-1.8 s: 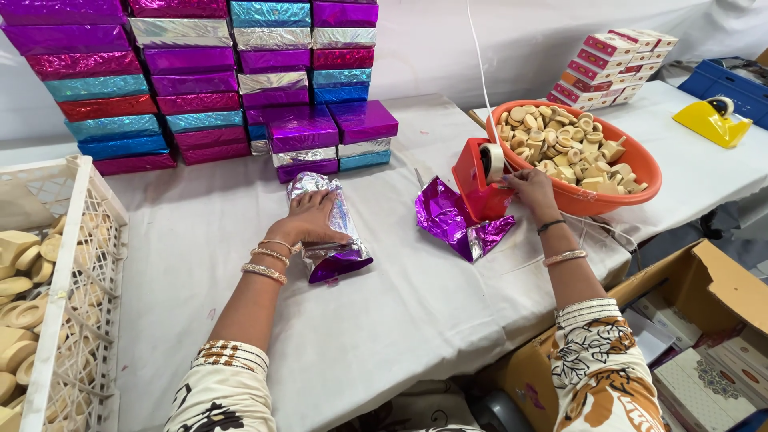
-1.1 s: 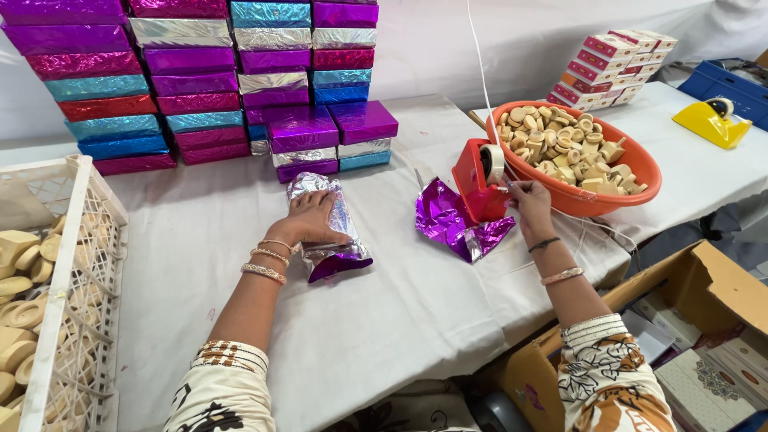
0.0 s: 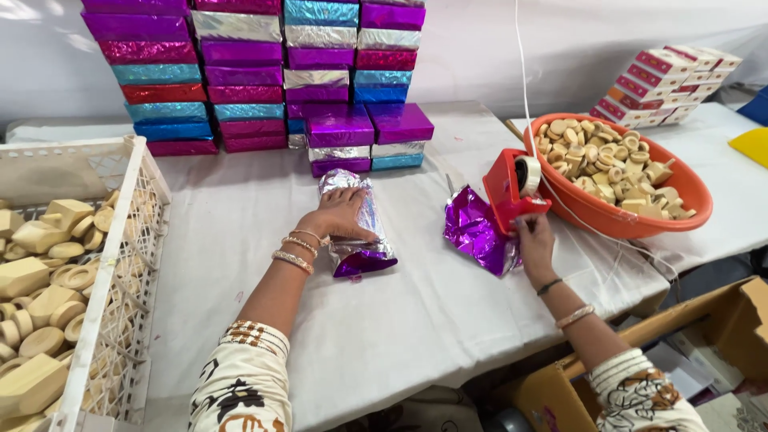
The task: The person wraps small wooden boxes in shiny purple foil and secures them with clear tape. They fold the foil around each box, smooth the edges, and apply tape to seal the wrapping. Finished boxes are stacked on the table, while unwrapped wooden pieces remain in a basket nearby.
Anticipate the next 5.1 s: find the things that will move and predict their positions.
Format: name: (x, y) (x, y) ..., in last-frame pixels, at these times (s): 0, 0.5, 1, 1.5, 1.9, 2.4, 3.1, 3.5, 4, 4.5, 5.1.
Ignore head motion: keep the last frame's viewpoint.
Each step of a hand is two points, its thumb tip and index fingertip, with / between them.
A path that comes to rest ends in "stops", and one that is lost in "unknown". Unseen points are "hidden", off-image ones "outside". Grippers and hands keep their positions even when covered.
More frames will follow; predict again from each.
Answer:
box wrapped in silver and purple foil: (355, 224) (356, 229) (355, 226) (355, 226) (354, 227) (354, 226) (354, 227) (354, 227) (351, 228) (345, 228) (344, 207)
left hand: (375, 245)/(361, 190) (375, 248)/(361, 186) (373, 248)/(358, 183) (373, 249)/(360, 185) (372, 248)/(360, 185) (374, 247)/(360, 183) (372, 248)/(361, 184) (370, 246)/(362, 182) (368, 248)/(358, 183) (336, 202)/(297, 176) (328, 174)/(288, 157)
right hand: (518, 221)/(519, 220) (381, 196)/(384, 192) (365, 190)/(369, 187) (364, 194)/(369, 188) (366, 192)/(372, 191) (382, 178)/(384, 178) (363, 193)/(369, 192) (368, 191)/(374, 188) (366, 187)/(375, 192) (352, 199)/(366, 192) (353, 182)/(368, 160)

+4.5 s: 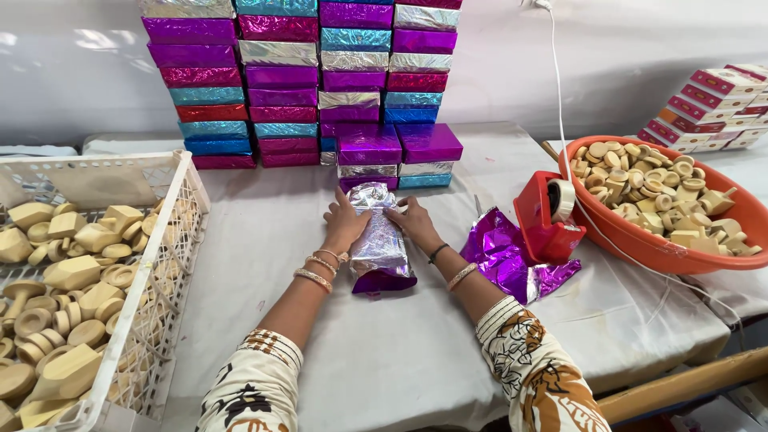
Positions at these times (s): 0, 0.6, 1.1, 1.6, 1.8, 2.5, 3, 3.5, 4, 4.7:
box wrapped in silver and purple foil: (379, 239) (379, 219) stops
left hand: (372, 214)/(336, 187) (365, 186)/(329, 169) (378, 186)/(350, 149) (386, 189)/(361, 149) (386, 187)/(361, 149) (387, 189)/(367, 151) (387, 187)/(371, 151) (394, 187)/(367, 145) (391, 189)/(366, 145) (390, 191)/(374, 147)
right hand: (387, 211)/(401, 205) (388, 195)/(404, 174) (396, 188)/(411, 164) (429, 158)/(429, 150) (423, 174)/(409, 169) (401, 183)/(417, 157) (396, 180)/(402, 169) (394, 178)/(400, 172) (397, 179)/(400, 157) (402, 198)/(409, 164)

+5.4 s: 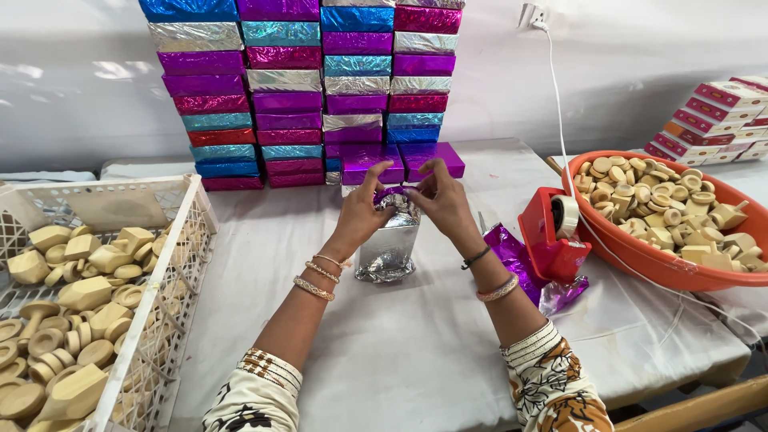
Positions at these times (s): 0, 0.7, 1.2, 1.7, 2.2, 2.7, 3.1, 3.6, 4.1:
left hand: (397, 211)/(389, 163) (394, 209)/(388, 161) (398, 205)/(389, 157) (399, 200)/(394, 155) (397, 193)/(395, 182) (387, 197)/(396, 188) (381, 208)/(392, 176) (380, 202)/(383, 180) (382, 198)/(384, 178)
right hand: (408, 191)/(422, 173) (408, 180)/(417, 170) (409, 211)/(415, 181) (409, 208)/(407, 182) (405, 207)/(401, 190) (402, 213)/(396, 199) (400, 211)/(394, 195) (395, 210)/(396, 196) (403, 216)/(391, 201)

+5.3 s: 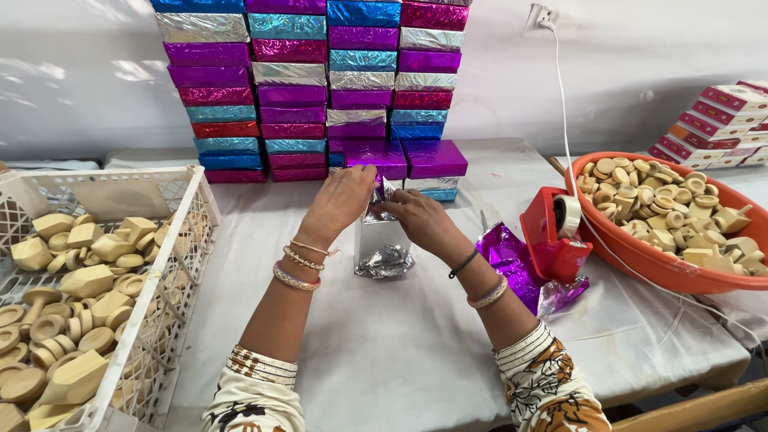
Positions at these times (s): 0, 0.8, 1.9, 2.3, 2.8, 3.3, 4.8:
left hand: (375, 183)/(366, 178) (370, 194)/(361, 195) (367, 214)/(358, 209) (366, 200)/(356, 202) (373, 215)/(370, 210) (373, 217)/(373, 211) (377, 217)/(384, 201)
right hand: (395, 215)/(373, 210) (400, 213)/(378, 202) (398, 216)/(376, 203) (398, 215)/(376, 201) (401, 215)/(387, 208) (403, 206)/(395, 192) (391, 203)/(403, 205)

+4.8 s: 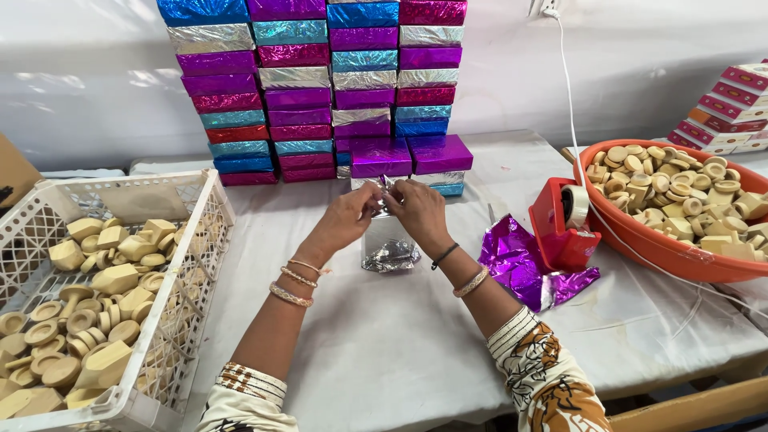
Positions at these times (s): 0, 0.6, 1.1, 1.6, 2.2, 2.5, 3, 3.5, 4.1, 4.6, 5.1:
left hand: (371, 210)/(376, 194) (363, 215)/(375, 210) (371, 230)/(382, 206) (381, 238)/(383, 202) (385, 243)/(386, 203) (391, 244)/(391, 205) (388, 246)/(392, 206) (390, 245)/(392, 206) (369, 220)/(373, 193) (372, 214)/(373, 207) (381, 213)/(376, 212)
right hand: (385, 196)/(397, 198) (389, 186)/(398, 187) (394, 201)/(398, 187) (389, 205)/(391, 186) (397, 191)/(396, 182) (400, 173)/(393, 161) (397, 164)/(392, 162) (400, 155)/(403, 151) (394, 206)/(386, 199) (393, 199)/(389, 197) (399, 190)/(399, 170)

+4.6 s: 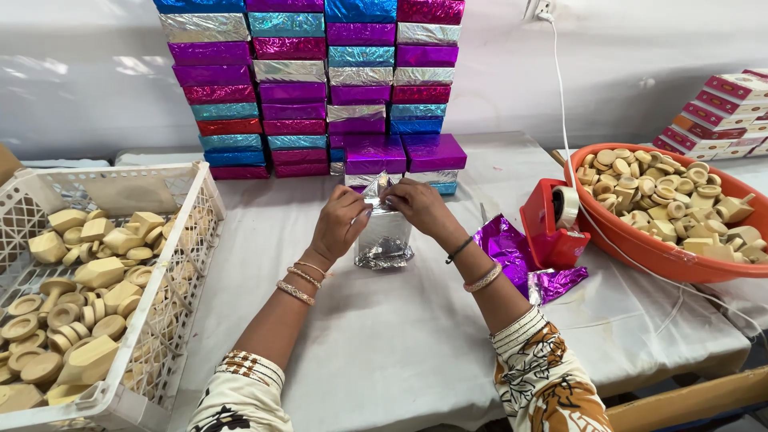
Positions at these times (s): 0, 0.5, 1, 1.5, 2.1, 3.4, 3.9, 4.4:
left hand: (367, 213)/(369, 206) (376, 212)/(371, 211) (371, 219)/(372, 211) (371, 224)/(374, 210) (371, 224)/(376, 209) (374, 226)/(382, 211) (374, 223)/(382, 209) (365, 190)/(363, 170)
right hand: (388, 199)/(384, 196) (394, 190)/(394, 170) (385, 192)/(394, 172) (392, 196)/(394, 172) (391, 191)/(391, 173) (384, 179)/(388, 162) (394, 180)/(401, 164) (381, 191)/(383, 173)

